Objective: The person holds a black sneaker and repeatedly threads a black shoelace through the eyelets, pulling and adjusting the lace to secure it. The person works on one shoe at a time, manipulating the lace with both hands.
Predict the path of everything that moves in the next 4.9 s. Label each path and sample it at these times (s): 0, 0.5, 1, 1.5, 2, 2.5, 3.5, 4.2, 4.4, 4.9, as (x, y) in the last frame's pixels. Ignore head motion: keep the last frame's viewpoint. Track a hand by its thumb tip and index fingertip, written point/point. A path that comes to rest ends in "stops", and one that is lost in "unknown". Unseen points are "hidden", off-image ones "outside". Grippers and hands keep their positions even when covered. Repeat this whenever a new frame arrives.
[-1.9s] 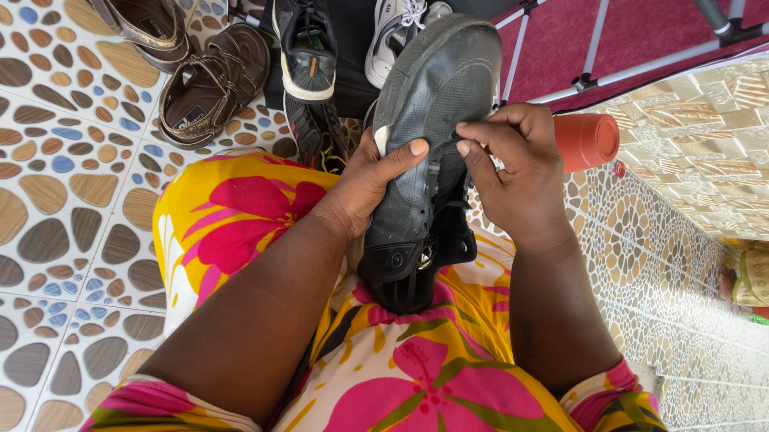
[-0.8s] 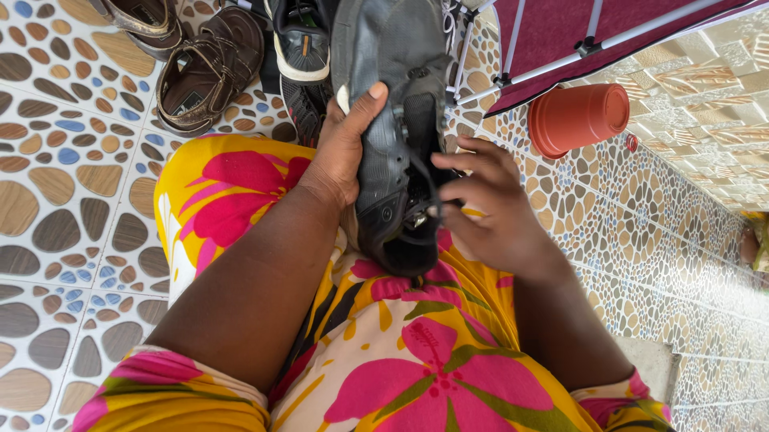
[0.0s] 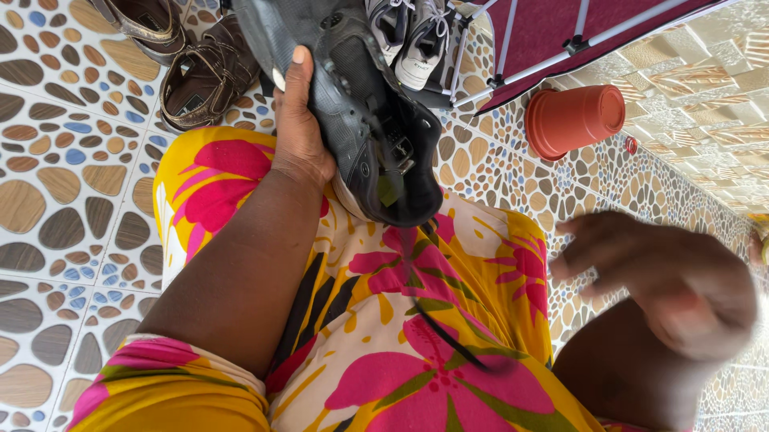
black sneaker: (351, 102) (400, 132) (404, 132) (362, 115) (363, 120) (390, 136) (396, 139) (398, 141) (380, 130) (338, 109)
black shoelace: (439, 330) (412, 289) (465, 77) (474, 125) (498, 151) (497, 195) (465, 95) (449, 62) (435, 145) (394, 156)
left hand: (300, 53)/(319, 45) (381, 108)/(383, 91) (386, 107)/(379, 89) (318, 71)/(320, 67) (324, 72)/(330, 65) (372, 93)/(382, 85) (378, 102)/(375, 92) (382, 102)/(372, 92) (346, 77)/(348, 69) (268, 66)/(269, 63)
right hand: (677, 303)/(612, 294) (451, 105)/(449, 78) (483, 75)/(490, 68) (562, 156)/(563, 143) (602, 202)/(599, 198) (645, 82)/(612, 71) (479, 121)/(490, 100) (483, 74)/(494, 58) (463, 135)/(457, 127) (418, 232)/(417, 203)

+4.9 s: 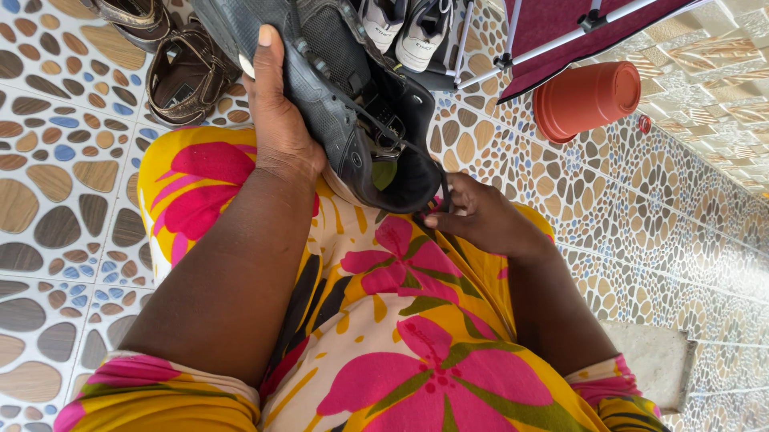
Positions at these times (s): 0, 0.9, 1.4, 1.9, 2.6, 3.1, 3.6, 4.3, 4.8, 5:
black sneaker: (342, 90) (409, 125) (406, 124) (402, 129) (395, 120) (396, 117) (409, 128) stops
black shoelace: (402, 140) (460, 253) (430, 229) (426, 216) (510, 146) (502, 215) (433, 217) (431, 214) stops
left hand: (266, 40)/(266, 38) (377, 93)/(386, 65) (390, 90)/(370, 80) (397, 93)/(380, 75) (372, 75)/(363, 70) (376, 72)/(360, 72) (396, 92)/(383, 80) (388, 89)/(381, 80) stops
right hand: (428, 221)/(426, 190) (468, 117)/(478, 74) (483, 100)/(479, 85) (408, 122)/(402, 88) (645, 201)/(637, 184) (592, 257)/(580, 252) (638, 73)/(652, 63) (478, 114)/(479, 99) (465, 120)/(469, 95) (464, 119)/(479, 81)

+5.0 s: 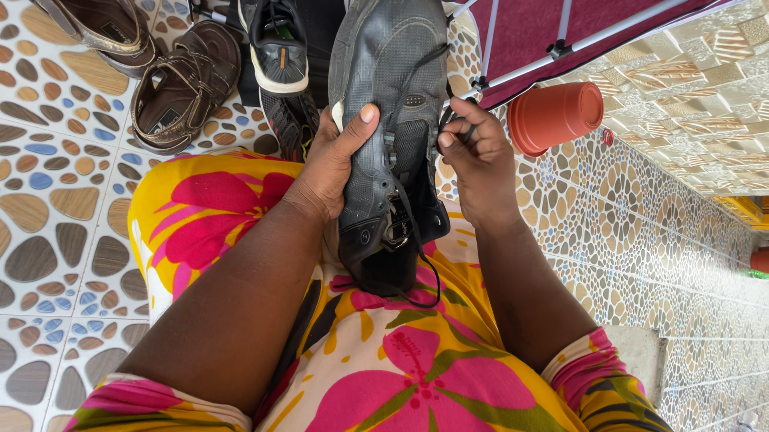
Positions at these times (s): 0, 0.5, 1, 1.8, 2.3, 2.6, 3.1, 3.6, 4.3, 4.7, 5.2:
right hand: (443, 138)/(454, 103) (442, 138)/(462, 122) (445, 94)/(451, 93) (447, 95)/(466, 72) (496, 106)/(481, 105) (479, 95)/(490, 67) (462, 79)/(483, 45) (453, 81)/(483, 52) (446, 106)/(455, 93) (448, 105)/(454, 97) (441, 108)/(451, 100)

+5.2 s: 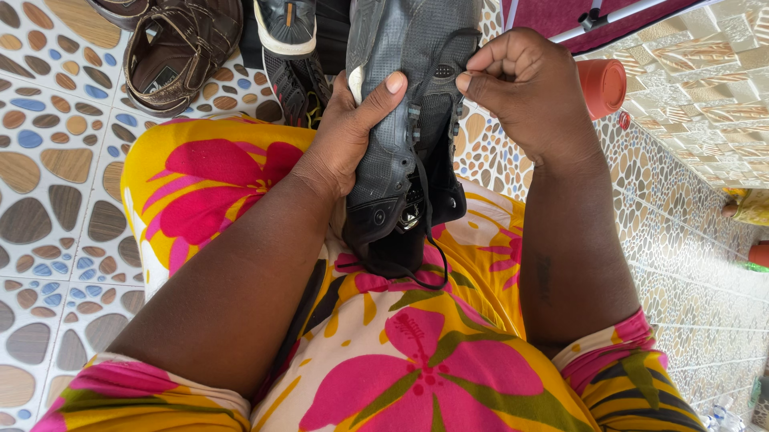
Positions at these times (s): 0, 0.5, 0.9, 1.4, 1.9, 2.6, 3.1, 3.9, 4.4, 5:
black sneaker: (411, 126) (409, 124) (408, 124) (404, 120) (404, 119) (398, 121) (397, 127) (388, 118) (380, 113) (383, 112)
black shoelace: (428, 204) (428, 202) (426, 202) (427, 200) (425, 199) (421, 201) (416, 209) (414, 204) (411, 204) (398, 203)
left hand: (399, 80)/(369, 68) (397, 80)/(369, 67) (398, 82)/(369, 67) (393, 75)/(366, 66) (394, 73)/(366, 67) (389, 71)/(363, 61) (386, 78)/(365, 57) (362, 57)/(350, 45) (366, 62)/(344, 48) (367, 61)/(343, 48)
right hand: (464, 80)/(475, 72) (465, 81)/(467, 74) (460, 93)/(465, 87) (462, 106)/(468, 119) (458, 109)/(463, 118) (455, 109)/(458, 116) (462, 129)/(475, 136) (475, 195)/(472, 195) (427, 151)/(436, 154) (419, 117)/(450, 139)

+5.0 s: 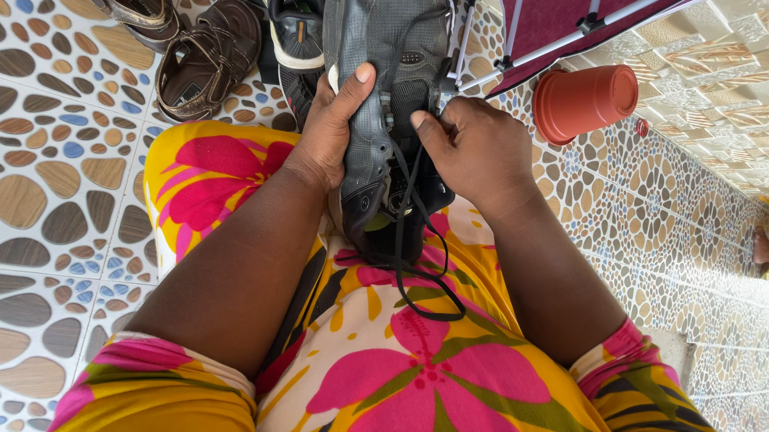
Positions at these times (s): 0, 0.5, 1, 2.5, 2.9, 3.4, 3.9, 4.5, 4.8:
black sneaker: (388, 120) (391, 119) (389, 121) (372, 122) (353, 112) (336, 96) (332, 95) (348, 93) (348, 90)
black shoelace: (406, 204) (418, 197) (411, 202) (409, 187) (378, 140) (482, 82) (524, 87) (476, 183) (363, 39)
left hand: (366, 72)/(350, 65) (368, 69)/(346, 61) (368, 68)/(351, 62) (339, 58)/(321, 46) (303, 46)/(297, 38) (253, 30)/(255, 24) (254, 31)/(249, 31) (276, 5)/outside outside
right hand: (421, 121)/(453, 140) (416, 310)/(428, 302) (419, 119)/(452, 134) (415, 150)/(431, 147) (383, 167)/(401, 98) (611, 127)/(623, 91) (731, 151)/(720, 148) (601, 162)/(597, 149) (409, 149)/(407, 64)

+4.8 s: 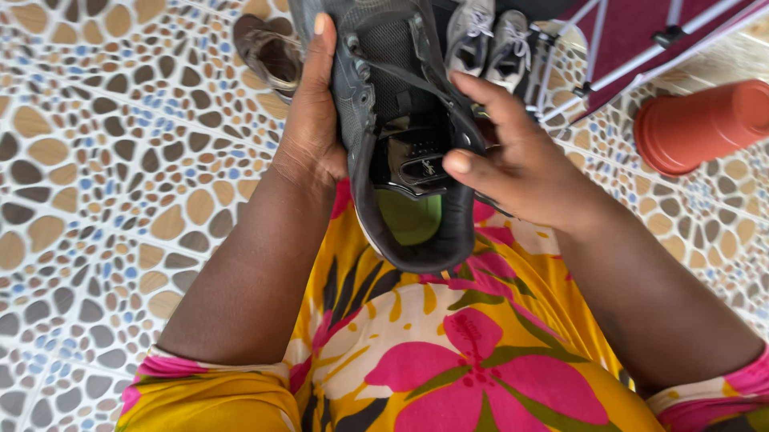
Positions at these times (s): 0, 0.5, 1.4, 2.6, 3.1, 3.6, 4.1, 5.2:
black sneaker: (402, 120) (355, 152) (363, 144) (363, 149) (362, 148) (371, 147) (371, 154) (362, 151)
black shoelace: (415, 82) (361, 104) (253, 89) (477, 196) (474, 193) (471, 193) (382, 99) (380, 92)
left hand: (318, 26)/(395, 34) (333, 121)/(337, 84) (18, 38)/outside (331, 94)/(312, 98) (328, 99)/(315, 105) (337, 112)/(330, 110) (348, 85)/(353, 69) (344, 61)/(357, 50)
right hand: (456, 164)/(455, 96) (396, 163)/(394, 122) (441, 45)/(443, 74) (375, 101)/(368, 74) (364, 85)/(366, 78) (364, 76)/(366, 72) (387, 120)/(411, 121) (387, 132)/(399, 125)

